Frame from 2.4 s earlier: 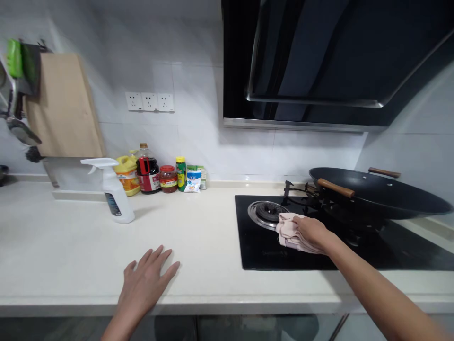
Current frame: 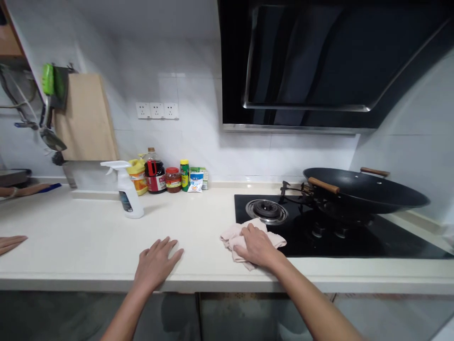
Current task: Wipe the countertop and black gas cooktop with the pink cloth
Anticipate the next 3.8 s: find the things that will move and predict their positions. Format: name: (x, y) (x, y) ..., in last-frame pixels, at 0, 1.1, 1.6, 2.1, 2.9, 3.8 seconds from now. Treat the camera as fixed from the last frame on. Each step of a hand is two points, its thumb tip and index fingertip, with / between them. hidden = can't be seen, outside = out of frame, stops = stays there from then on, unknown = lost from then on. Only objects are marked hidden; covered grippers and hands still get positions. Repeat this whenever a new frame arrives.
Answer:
pink cloth: (250, 242) (300, 235) (299, 241) (228, 250) (204, 243) (211, 241)
left hand: (178, 251)/(175, 243) (179, 248)/(175, 241) (179, 249)/(175, 242) (179, 252)/(176, 243) (172, 250)/(175, 243) (241, 239)/(234, 226)
right hand: (237, 247)/(242, 237) (297, 242)/(293, 232) (292, 250)/(293, 239) (227, 265)/(223, 250) (237, 228)/(236, 219) (275, 255)/(275, 241)

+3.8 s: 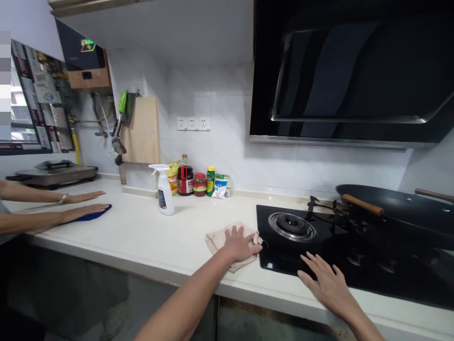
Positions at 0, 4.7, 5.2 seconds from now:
pink cloth: (233, 246) (195, 219) (164, 246)
left hand: (264, 249)/(256, 235) (207, 212)/(200, 209) (181, 239)/(177, 229)

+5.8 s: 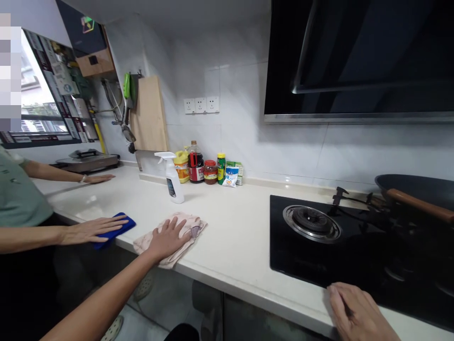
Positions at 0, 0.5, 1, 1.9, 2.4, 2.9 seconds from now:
pink cloth: (173, 237) (175, 241) (177, 243) (237, 267) (241, 268) hidden
right hand: (336, 296)/(330, 291) (334, 295)/(329, 293) (330, 294)/(329, 293) (331, 291)/(329, 292) stops

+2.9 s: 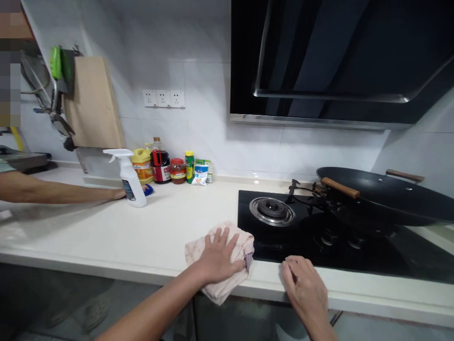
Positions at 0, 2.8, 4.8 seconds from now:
pink cloth: hidden (193, 280) (217, 252)
right hand: (286, 264)/(284, 267) (269, 267)/(267, 263) (310, 290)/(306, 274)

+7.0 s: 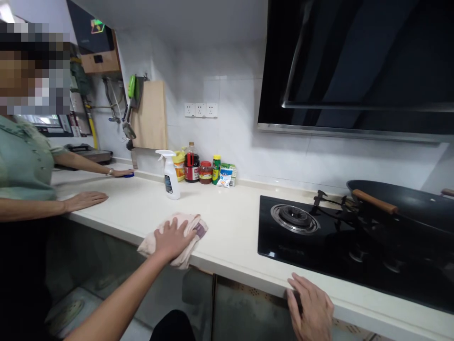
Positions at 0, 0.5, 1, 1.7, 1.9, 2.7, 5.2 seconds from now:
pink cloth: (175, 239) (225, 256) (247, 264) (257, 264) (304, 277) (345, 290) (287, 200)
left hand: (195, 230)/(187, 222) (250, 260)/(241, 240) (237, 272)/(243, 253) (200, 229)/(199, 226) (199, 229)/(199, 226) (199, 229)/(199, 225) (198, 236)/(197, 231)
right hand: (289, 293)/(289, 281) (290, 289)/(289, 282) (237, 261)/(237, 247) (250, 284)/(251, 261) (289, 283)/(294, 271) (327, 274)/(337, 281) (292, 202)/(287, 202)

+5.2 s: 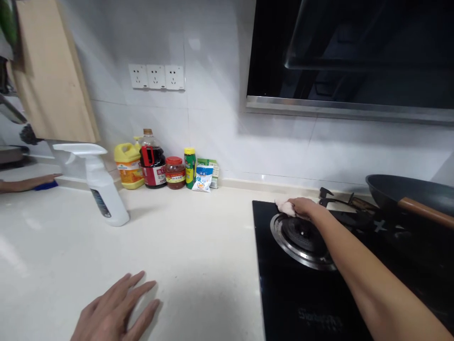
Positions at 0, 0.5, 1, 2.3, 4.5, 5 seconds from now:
pink cloth: (287, 207) (254, 214) (272, 293) outside (196, 207) (147, 247)
left hand: (150, 307)/(153, 288) (150, 305)/(155, 286) (140, 264)/(142, 241) outside/(246, 310) (205, 205)/(200, 198) (165, 247)/(162, 227)
right hand: (294, 210)/(287, 208) (262, 219)/(256, 215) (286, 308)/(273, 281) outside unknown

